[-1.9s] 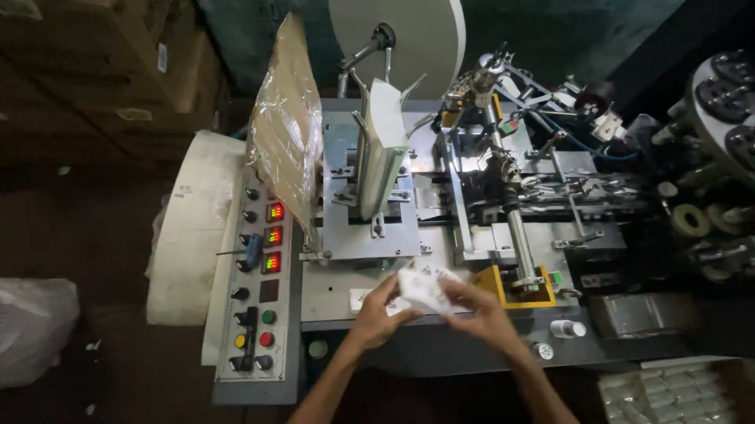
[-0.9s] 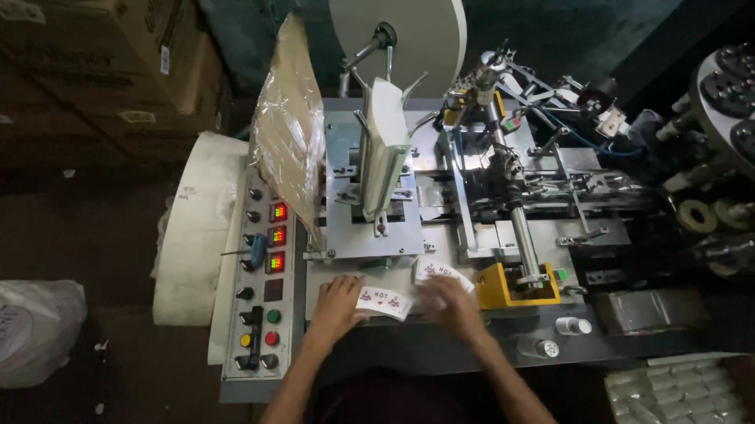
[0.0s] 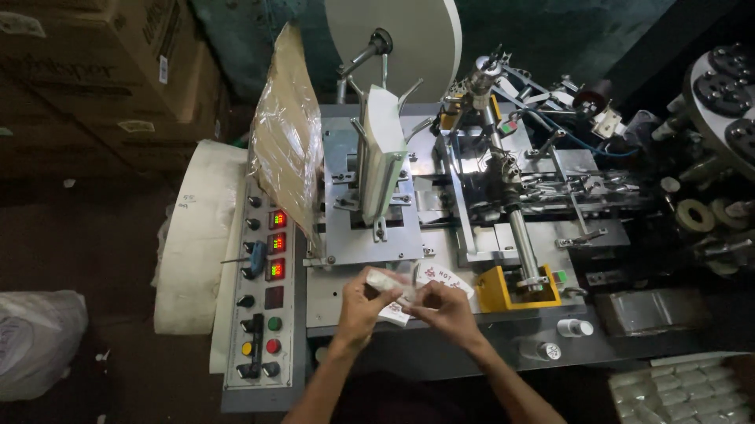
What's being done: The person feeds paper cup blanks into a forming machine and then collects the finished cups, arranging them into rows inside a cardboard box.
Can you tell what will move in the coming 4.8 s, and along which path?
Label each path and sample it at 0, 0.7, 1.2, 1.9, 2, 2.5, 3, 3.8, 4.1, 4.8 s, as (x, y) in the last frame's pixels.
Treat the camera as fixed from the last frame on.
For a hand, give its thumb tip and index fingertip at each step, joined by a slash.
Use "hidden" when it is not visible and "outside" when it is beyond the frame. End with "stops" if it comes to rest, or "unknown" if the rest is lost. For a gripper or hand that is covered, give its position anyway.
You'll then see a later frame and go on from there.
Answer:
stack of printed cup blanks: (394, 314) (395, 300) (380, 336) (380, 336) (380, 336) (390, 310) (383, 315) (390, 316) (382, 307) (357, 307)
left hand: (399, 293)/(396, 276) (387, 312)/(374, 276) (414, 316)/(407, 283) (355, 307)/(340, 281) (375, 314)/(365, 285) (385, 323)/(374, 275) (379, 323)/(369, 284) (397, 294)/(389, 271) (362, 316)/(364, 287) (425, 318)/(415, 273)
right hand: (410, 313)/(414, 303) (462, 296)/(463, 284) (421, 339)/(409, 305) (395, 339)/(394, 318) (395, 340)/(395, 313) (402, 324)/(403, 310) (451, 310)/(451, 293) (407, 314)/(410, 300) (399, 322)/(399, 309) (434, 335)/(426, 299)

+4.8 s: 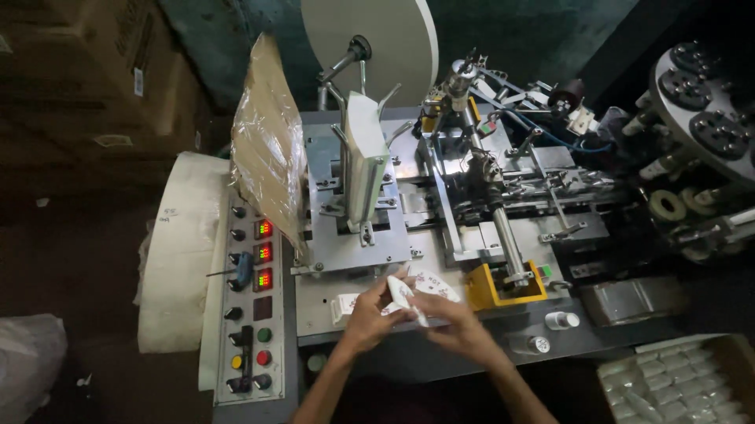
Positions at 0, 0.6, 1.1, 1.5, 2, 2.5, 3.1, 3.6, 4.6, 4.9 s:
stack of printed cup blanks: (346, 307) (374, 312) (384, 314) (361, 311) (361, 311) (384, 309) (363, 309) (363, 309) (403, 295) (415, 310)
small stack of printed cup blanks: (435, 286) (435, 286) (438, 289) (439, 289) (439, 289) (434, 290) (403, 305) (373, 287) hidden hidden
left hand: (413, 315)/(402, 271) (369, 326)/(357, 284) (384, 320)/(372, 284) (422, 314)/(413, 275) (379, 317)/(360, 270) (369, 327)/(361, 282) (416, 319)/(406, 283) (377, 295)/(368, 265) (379, 300)/(372, 279) (374, 325)/(383, 299)
right hand: (423, 332)/(413, 296) (394, 328)/(391, 314) (453, 309)/(457, 292) (428, 339)/(415, 300) (392, 325)/(391, 305) (441, 313)/(449, 291) (415, 343)/(403, 313) (398, 315)/(396, 294) (397, 323)/(402, 313) (397, 333)/(398, 306)

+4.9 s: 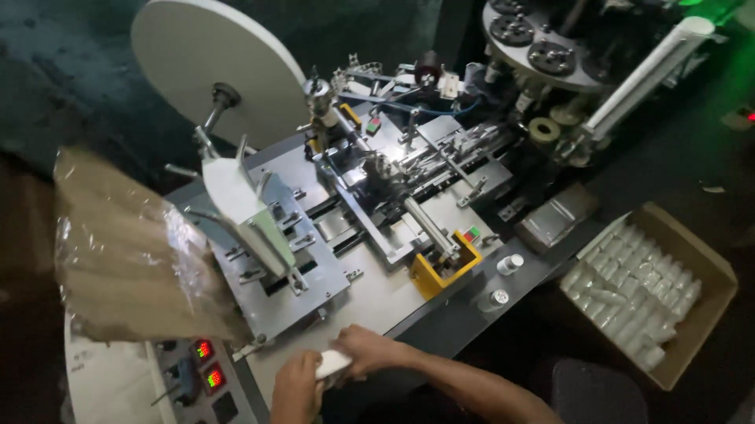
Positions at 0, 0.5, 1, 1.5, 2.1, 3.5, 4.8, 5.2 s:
stack of printed cup blanks: (332, 364) (341, 355) (337, 348) (335, 340) (331, 372) outside (410, 334) (374, 346)
left hand: (318, 384)/(316, 353) (326, 373)/(313, 337) (330, 375)/(308, 337) (318, 355)/(248, 284) (351, 380)/(326, 331) outside/(317, 413) (426, 334)/(402, 300) (415, 347)/(390, 318)
right hand: (341, 381)/(333, 353) (360, 361)/(342, 330) (351, 358)/(337, 332) (340, 353)/(342, 316) (348, 371)/(330, 336) (256, 388)/(232, 388) (404, 349)/(398, 350) (400, 349)/(386, 354)

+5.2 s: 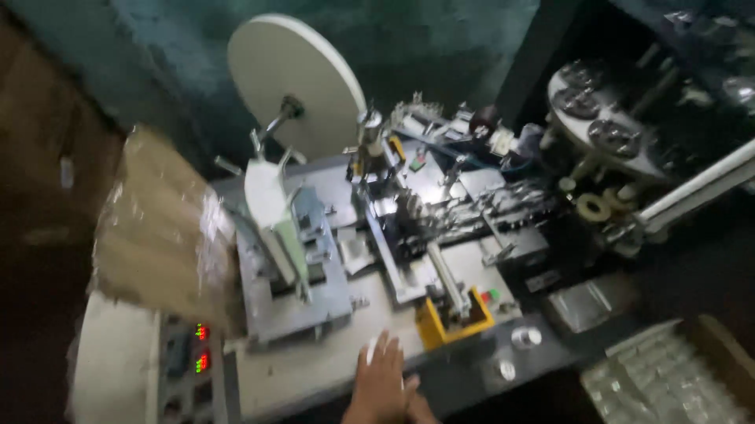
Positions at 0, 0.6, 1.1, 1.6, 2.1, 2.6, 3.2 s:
stack of printed cup blanks: (373, 351) (356, 370) (338, 348) (317, 322) (270, 122) (288, 136) hidden
left hand: (414, 367)/(398, 330) (367, 336)/(381, 324) (331, 358)/(352, 327) (292, 343)/(289, 301) (216, 119)/(239, 107) (240, 115)/(263, 122) (368, 349)/(377, 329)
right hand: (400, 365)/(385, 366) (370, 396)/(366, 367) (345, 356)/(339, 338) (337, 336)/(341, 296) (273, 161)/(277, 135) (330, 259)/(337, 218) outside

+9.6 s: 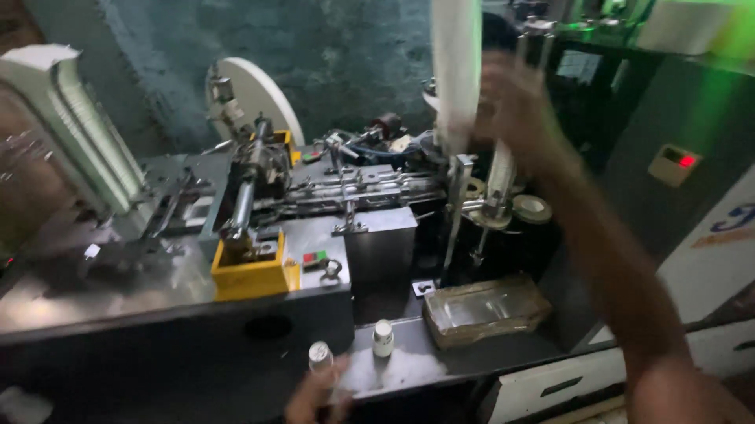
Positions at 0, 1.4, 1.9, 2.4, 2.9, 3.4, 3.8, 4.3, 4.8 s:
stack of white paper cups: (457, 71) (379, 413) (384, 401) (383, 400) (387, 395) (381, 414) outside (368, 413) (369, 414)
short stack of white paper cups: hidden (366, 320) (362, 329) (354, 332) (357, 327) (397, 308) (367, 361) (371, 349) (370, 354)
right hand: (453, 132)/(460, 85) (360, 361)/(358, 342) (355, 362)/(353, 341) (357, 352)/(354, 327) (353, 357)/(354, 333) (377, 339)/(378, 316) (378, 383)/(373, 350) (377, 355)/(379, 333) (389, 388)/(386, 352)

